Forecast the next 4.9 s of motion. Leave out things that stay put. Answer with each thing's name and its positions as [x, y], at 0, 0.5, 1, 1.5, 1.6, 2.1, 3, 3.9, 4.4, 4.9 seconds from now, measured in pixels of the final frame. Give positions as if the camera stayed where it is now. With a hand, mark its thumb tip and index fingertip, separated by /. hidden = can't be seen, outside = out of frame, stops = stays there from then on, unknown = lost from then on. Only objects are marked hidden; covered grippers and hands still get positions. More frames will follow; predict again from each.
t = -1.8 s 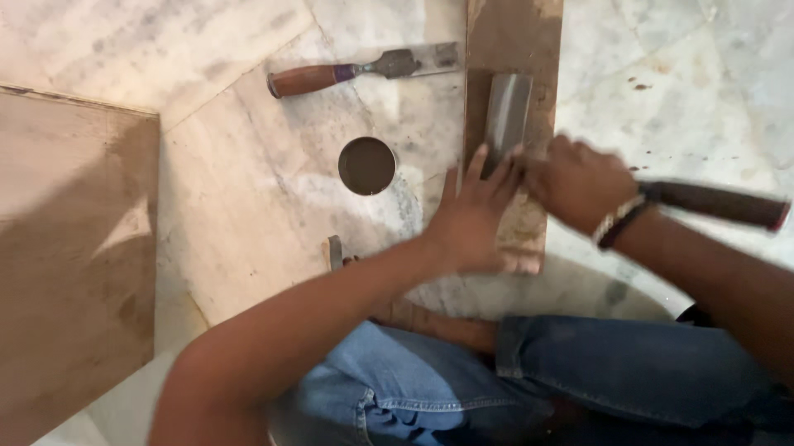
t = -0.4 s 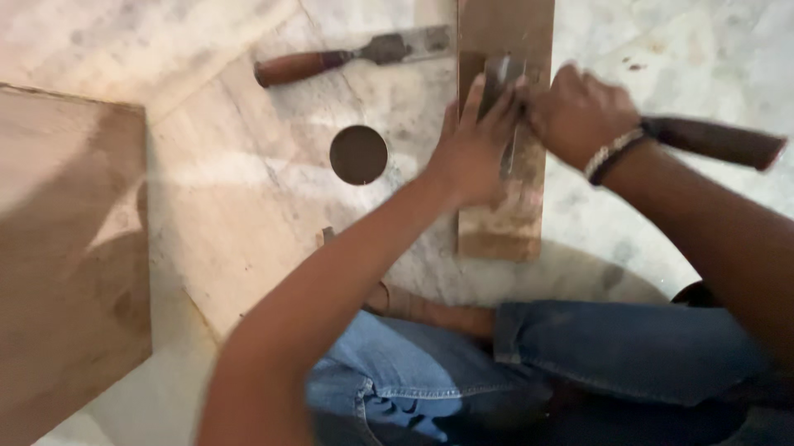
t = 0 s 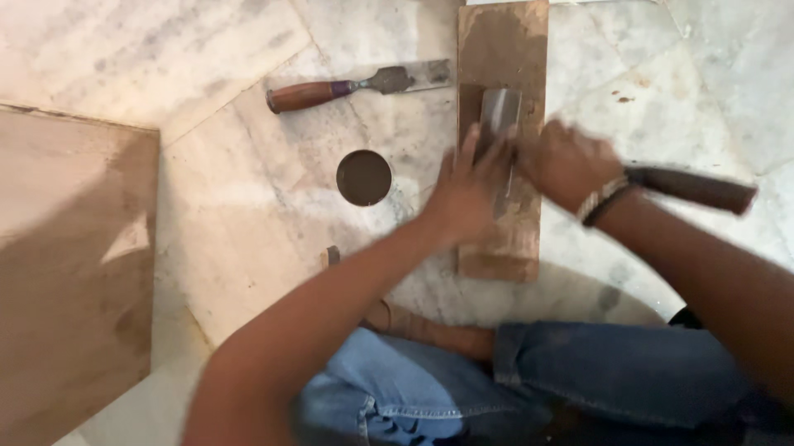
wide chisel with dark handle: [623, 175] [621, 145] [627, 123] [633, 144] [630, 204] [623, 214] [625, 197] [627, 196] [627, 148] [627, 126]
left hand: [506, 233]/[504, 146] [515, 213]/[510, 127] [525, 186]/[513, 112] [511, 199]/[514, 126] [513, 243]/[511, 162] [513, 272]/[502, 186] [510, 247]/[503, 161] [507, 249]/[507, 159] [509, 200]/[505, 119] [490, 180]/[508, 101]
right hand: [519, 156]/[517, 134] [517, 141]/[519, 114] [526, 120]/[526, 90] [526, 138]/[524, 118] [525, 178]/[519, 158] [518, 196]/[512, 171] [519, 185]/[510, 163] [521, 183]/[513, 162] [525, 146]/[528, 123] [523, 120]/[525, 96]

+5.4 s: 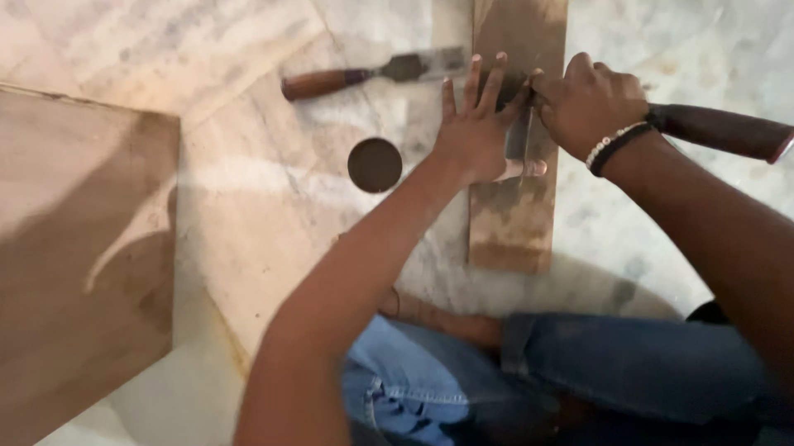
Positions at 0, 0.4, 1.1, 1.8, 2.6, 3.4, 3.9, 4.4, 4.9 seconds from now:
wide chisel with dark handle: [645, 115] [643, 116] [642, 178] [640, 122] [647, 107] [640, 266] [603, 254] [604, 258] [608, 263]
left hand: [530, 178]/[521, 96] [531, 161]/[517, 92] [506, 204]/[514, 131] [529, 172]/[517, 94] [550, 157]/[529, 67] [524, 176]/[522, 155] [593, 250]/[610, 205] [604, 251]/[630, 202] [607, 253]/[637, 203]
right hand: [539, 115]/[539, 94] [536, 108]/[536, 83] [528, 164]/[528, 142] [532, 119]/[534, 102] [542, 96]/[544, 67] [646, 193]/[577, 231] [628, 184]/[572, 225] [628, 195]/[571, 243] [646, 210]/[574, 252]

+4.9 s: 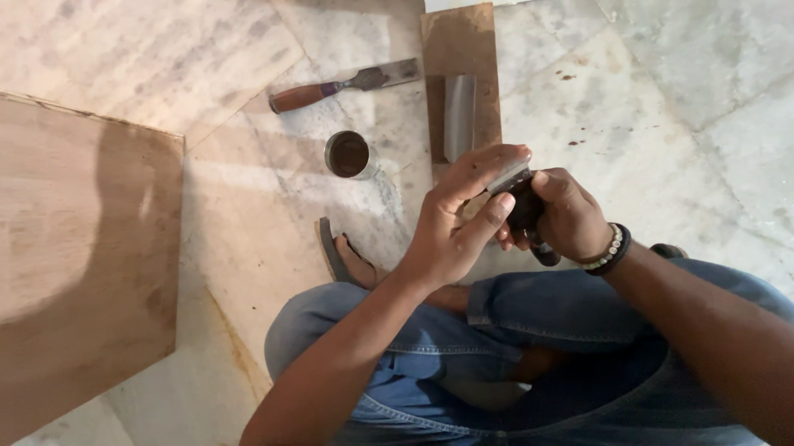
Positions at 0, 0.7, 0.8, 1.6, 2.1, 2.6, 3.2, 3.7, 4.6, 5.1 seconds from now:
wide chisel with dark handle: [527, 217] [518, 218] [518, 219] [519, 216] [528, 213] [506, 222] [447, 179] [403, 99] [521, 157] [483, 211]
left hand: [509, 195]/[525, 156] [500, 191]/[512, 156] [502, 190]/[509, 157] [498, 173]/[501, 170] [430, 137]/[439, 155] [420, 137]/[443, 128] [271, 114]/[316, 96] [214, 85]/[242, 75] [275, 105]/[317, 76] [265, 149]/[360, 78]
right hand: [546, 169]/[503, 213] [544, 168]/[498, 208] [541, 170]/[498, 208] [534, 171]/[492, 201] [558, 155]/[501, 187] [518, 189]/[477, 185] [420, 185]/[425, 180] [335, 126]/[345, 108] [493, 144]/[483, 141] [440, 235]/[410, 194]

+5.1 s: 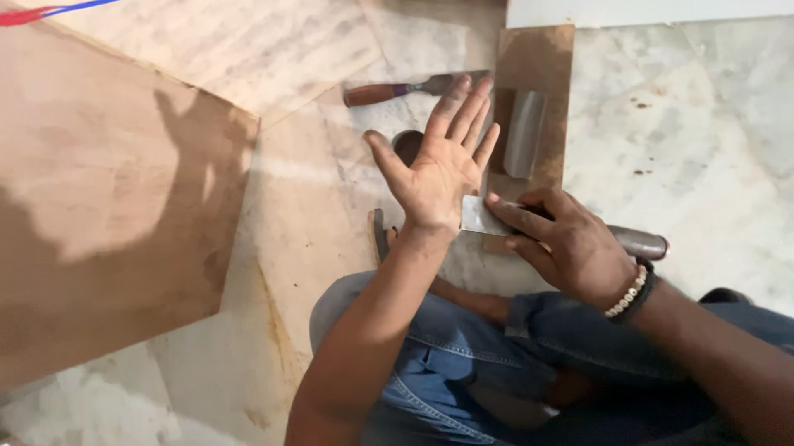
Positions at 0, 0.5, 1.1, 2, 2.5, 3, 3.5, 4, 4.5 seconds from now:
wide chisel with dark handle: [564, 228] [575, 214] [550, 254] [565, 220] [603, 200] [641, 195] [627, 179] [645, 177] [638, 188]
left hand: [366, 139]/[464, 85] [365, 141]/[471, 87] [354, 138]/[445, 79] [374, 143]/[459, 82] [504, 150]/[509, 129] [535, 170]/[496, 128] [521, 149]/[512, 141] [509, 153]/[515, 157] [518, 173]/[488, 145]
right hand: [514, 246]/[491, 201] [527, 222]/[514, 175] [503, 269]/[486, 222] [589, 179]/[551, 196] [626, 148]/[589, 168] [629, 133]/[597, 151] [643, 123]/[597, 149] [651, 117]/[604, 133] [599, 146]/[612, 147]

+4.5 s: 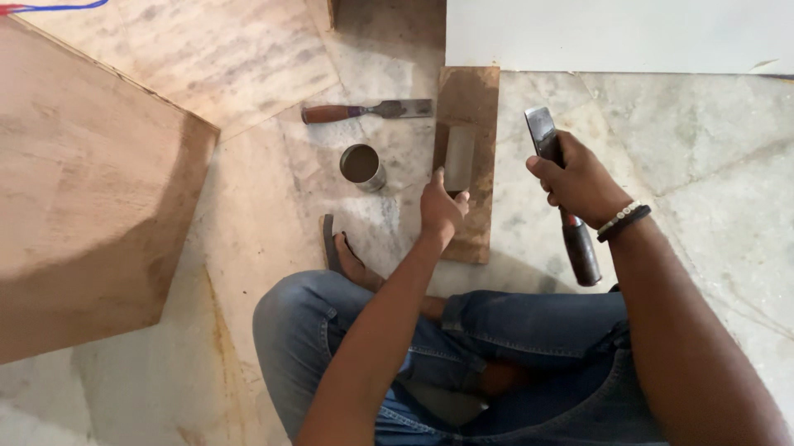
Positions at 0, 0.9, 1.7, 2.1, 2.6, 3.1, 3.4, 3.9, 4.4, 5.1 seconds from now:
wide chisel with dark handle: [562, 196] [546, 204] [399, 121] [397, 126] [447, 153] [511, 177] [515, 172] [516, 185] stops
left hand: [467, 190]/[441, 165] [450, 148]/[422, 144] [301, 77]/[313, 72] [314, 76]/[322, 72] [333, 90]/[337, 83] [399, 102]/[395, 101] [406, 112]/[401, 112] [416, 119]/[412, 118] [420, 120]/[416, 119] [422, 122]/[419, 121]
right hand: [529, 160]/[541, 162] [532, 153]/[512, 169] [333, 131]/[347, 125] [328, 128]/[342, 123] [419, 147]/[422, 149] [483, 198]/[477, 156] [488, 190]/[494, 146] [487, 182]/[522, 145] stops

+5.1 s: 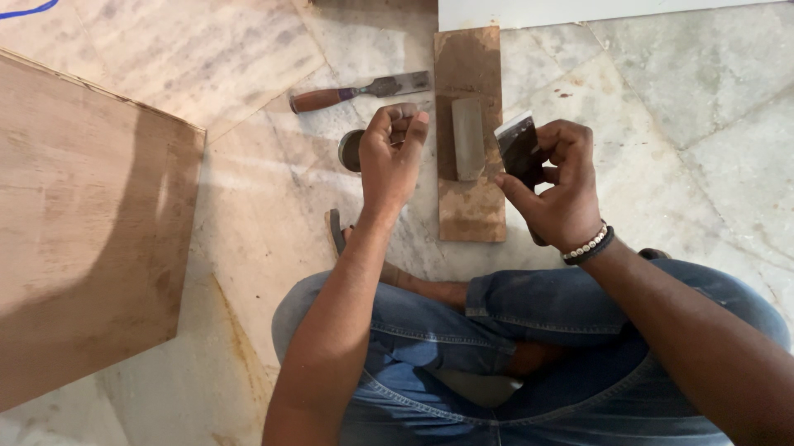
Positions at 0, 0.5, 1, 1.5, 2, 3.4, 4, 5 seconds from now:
wide chisel with dark handle: [530, 181] [530, 181] [530, 181] [529, 182] [527, 175] [546, 172] [546, 168] [544, 129]
left hand: [422, 117]/[419, 115] [423, 116]/[419, 116] [425, 118]/[419, 116] [425, 119]/[421, 117] [462, 176]/[438, 156] [491, 231]/[484, 169] [484, 215]/[480, 156] [515, 185]/[491, 129]
right hand: [500, 177]/[544, 131] [499, 178]/[542, 132] [498, 179]/[541, 131] [497, 180]/[540, 132] [501, 174]/[526, 129] [502, 175]/[482, 157] [489, 162]/[475, 142] [494, 135]/[479, 117]

